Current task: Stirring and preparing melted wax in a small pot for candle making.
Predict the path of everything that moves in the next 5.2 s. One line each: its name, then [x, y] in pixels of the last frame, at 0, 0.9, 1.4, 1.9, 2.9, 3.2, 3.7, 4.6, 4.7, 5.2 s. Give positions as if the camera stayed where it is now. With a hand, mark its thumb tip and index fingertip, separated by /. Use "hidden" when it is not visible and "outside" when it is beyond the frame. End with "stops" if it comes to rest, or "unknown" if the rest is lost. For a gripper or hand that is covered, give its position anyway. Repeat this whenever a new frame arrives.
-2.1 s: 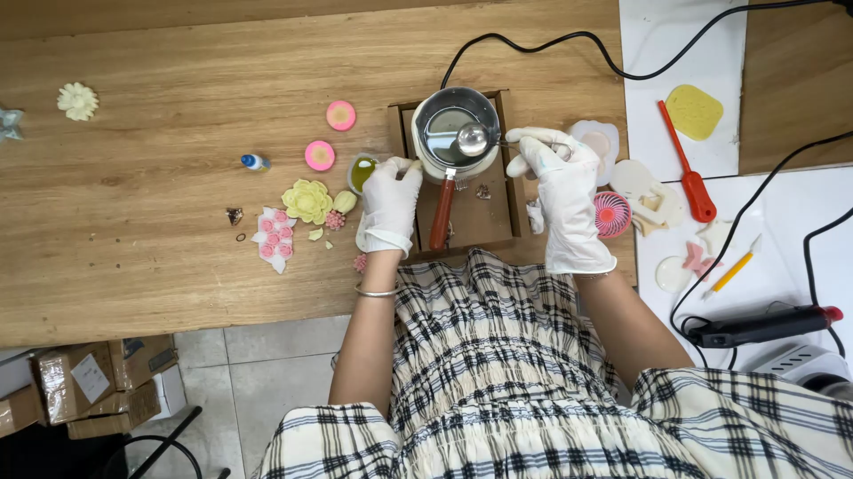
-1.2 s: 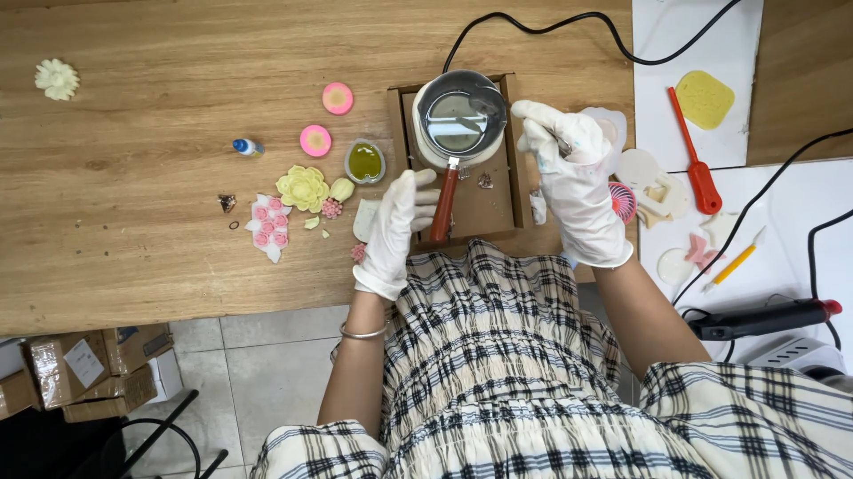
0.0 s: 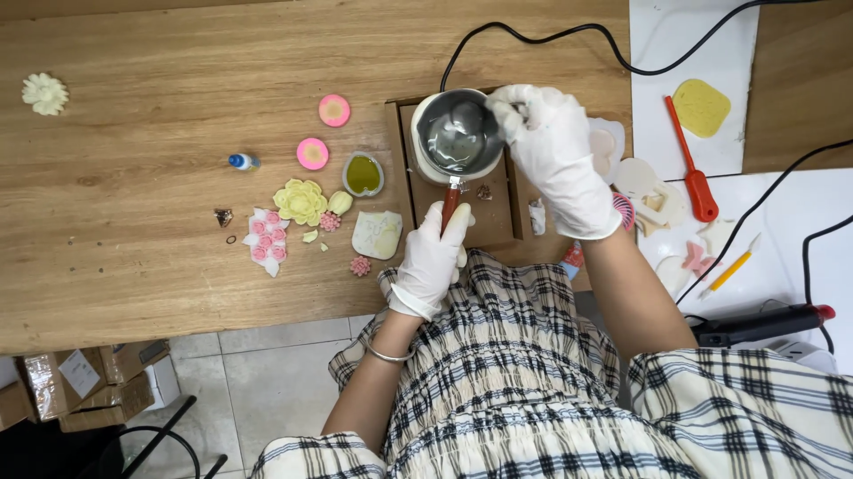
metal spoon: [490, 120] [494, 121] [477, 115] [469, 113] [462, 124] [459, 118] [475, 126] [473, 112] [485, 113] [471, 111]
right hand: [496, 99]/[493, 103] [497, 105]/[496, 109] [487, 102]/[482, 106] [474, 93]/[470, 93] [471, 114]/[467, 113] [464, 116]/[458, 118] [472, 117]/[470, 119] [472, 98]/[465, 95] [490, 96]/[489, 101] [472, 89]/[471, 88]

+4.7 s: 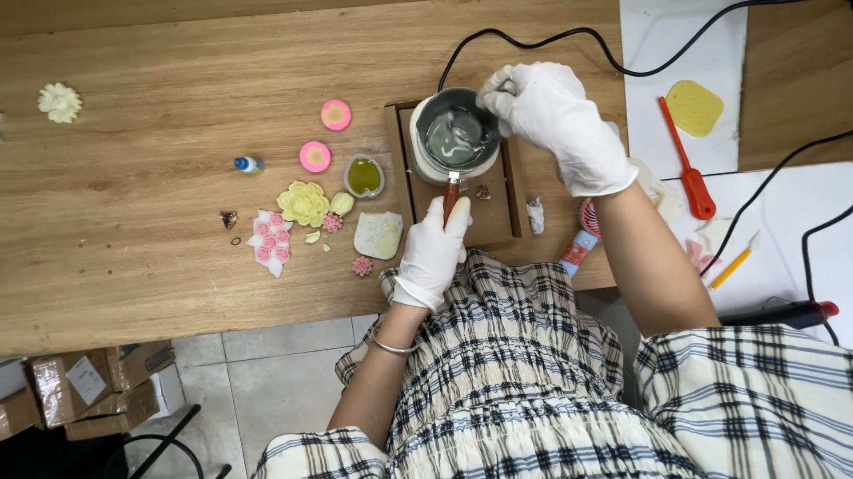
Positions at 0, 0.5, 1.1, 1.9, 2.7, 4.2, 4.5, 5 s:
metal spoon: [482, 113] [469, 111] [466, 116] [460, 131] [475, 144] [494, 132] [485, 138] [490, 126]
left hand: [466, 204]/[462, 212] [464, 201]/[462, 212] [465, 204]/[461, 214] [463, 205]/[458, 210] [465, 210]/[446, 206] stops
right hand: [487, 97]/[486, 102] [470, 90]/[469, 90] [471, 106]/[466, 104] [468, 131]/[455, 122] [508, 134]/[492, 138] [511, 120]/[501, 117] [498, 133]/[490, 130] [505, 120]/[496, 114]

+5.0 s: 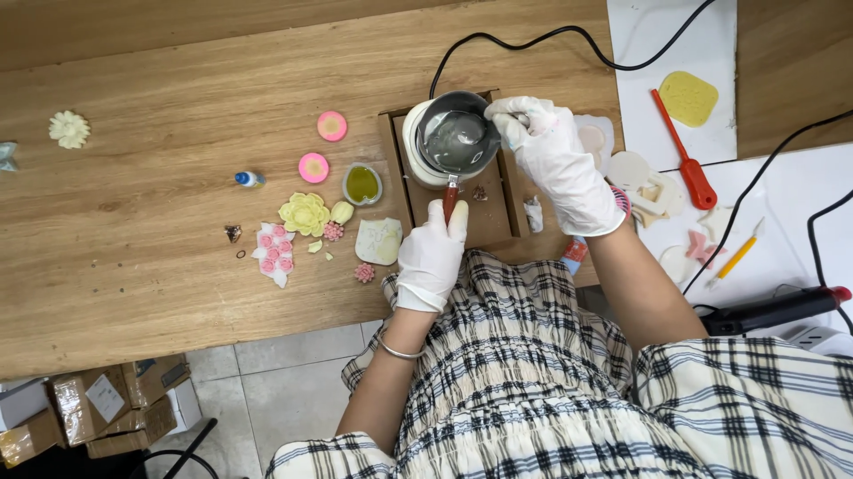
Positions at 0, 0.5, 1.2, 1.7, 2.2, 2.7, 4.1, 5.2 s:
metal spoon: [485, 125] [477, 125] [470, 122] [468, 136] [478, 130] [477, 114] [485, 124] [465, 115]
left hand: [462, 209]/[443, 209] [464, 207]/[448, 208] [462, 210]/[450, 208] [460, 204]/[452, 211] [459, 204]/[451, 212] [460, 203]/[452, 213] [460, 183]/[468, 188] [456, 194]/[470, 200]
right hand: [500, 118]/[491, 113] [487, 122]/[478, 115] [482, 115]/[472, 105] [484, 125]/[475, 125] [486, 117]/[479, 114] [485, 102]/[477, 102] [503, 114]/[492, 110] [470, 103]/[462, 100]

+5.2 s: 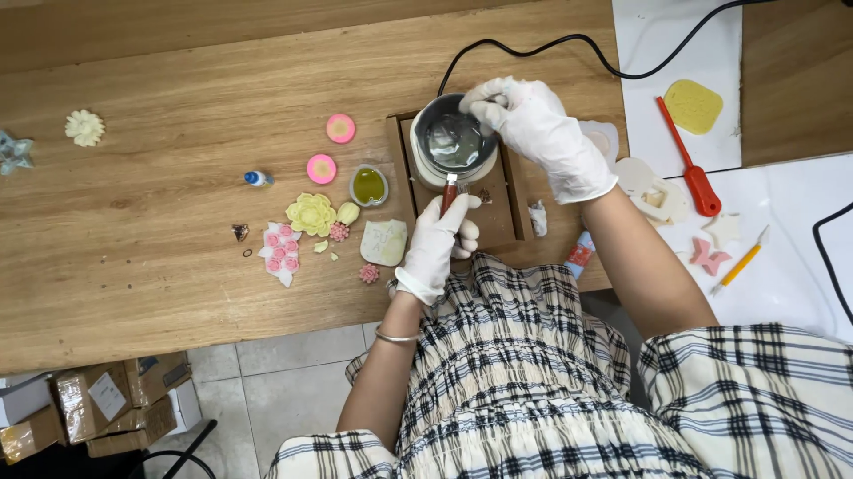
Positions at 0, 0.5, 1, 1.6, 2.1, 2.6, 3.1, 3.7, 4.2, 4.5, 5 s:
metal spoon: [472, 120] [454, 126] [455, 126] [470, 112] [460, 123] [466, 124] [470, 121] [468, 105] [464, 109] [458, 120] [454, 120]
right hand: [476, 108]/[468, 106] [466, 109]/[459, 110] [465, 114]/[461, 116] [469, 93]/[460, 96] [467, 111]/[462, 114] [471, 110]/[468, 113] [474, 111]/[473, 110] [481, 88]/[471, 95] [472, 95]/[462, 101] [466, 114]/[464, 114] [461, 109]/[459, 112]

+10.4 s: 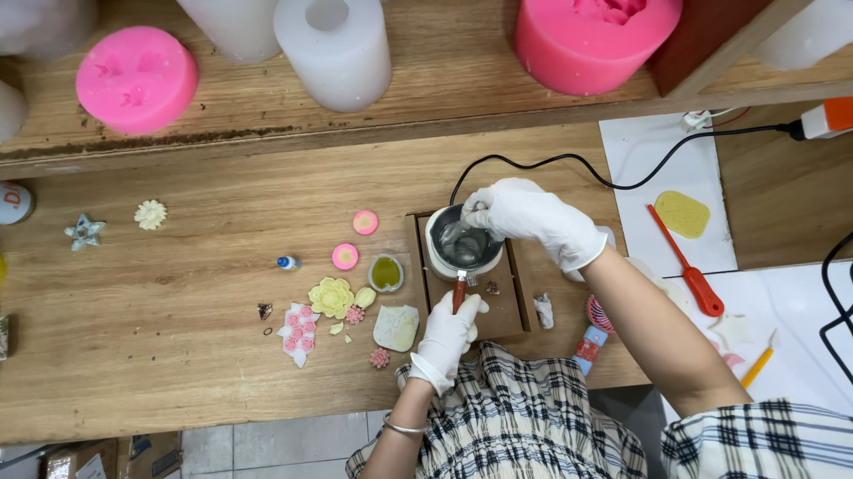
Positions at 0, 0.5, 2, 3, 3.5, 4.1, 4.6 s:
metal spoon: [462, 232] [471, 232] [465, 234] [477, 230] [477, 230] [468, 250] [468, 242]
right hand: [466, 221]/[469, 223] [465, 216]/[466, 219] [460, 221]/[462, 221] [478, 223]/[471, 214] [483, 228]/[480, 220] [477, 247]/[476, 241] [476, 245]/[480, 247]

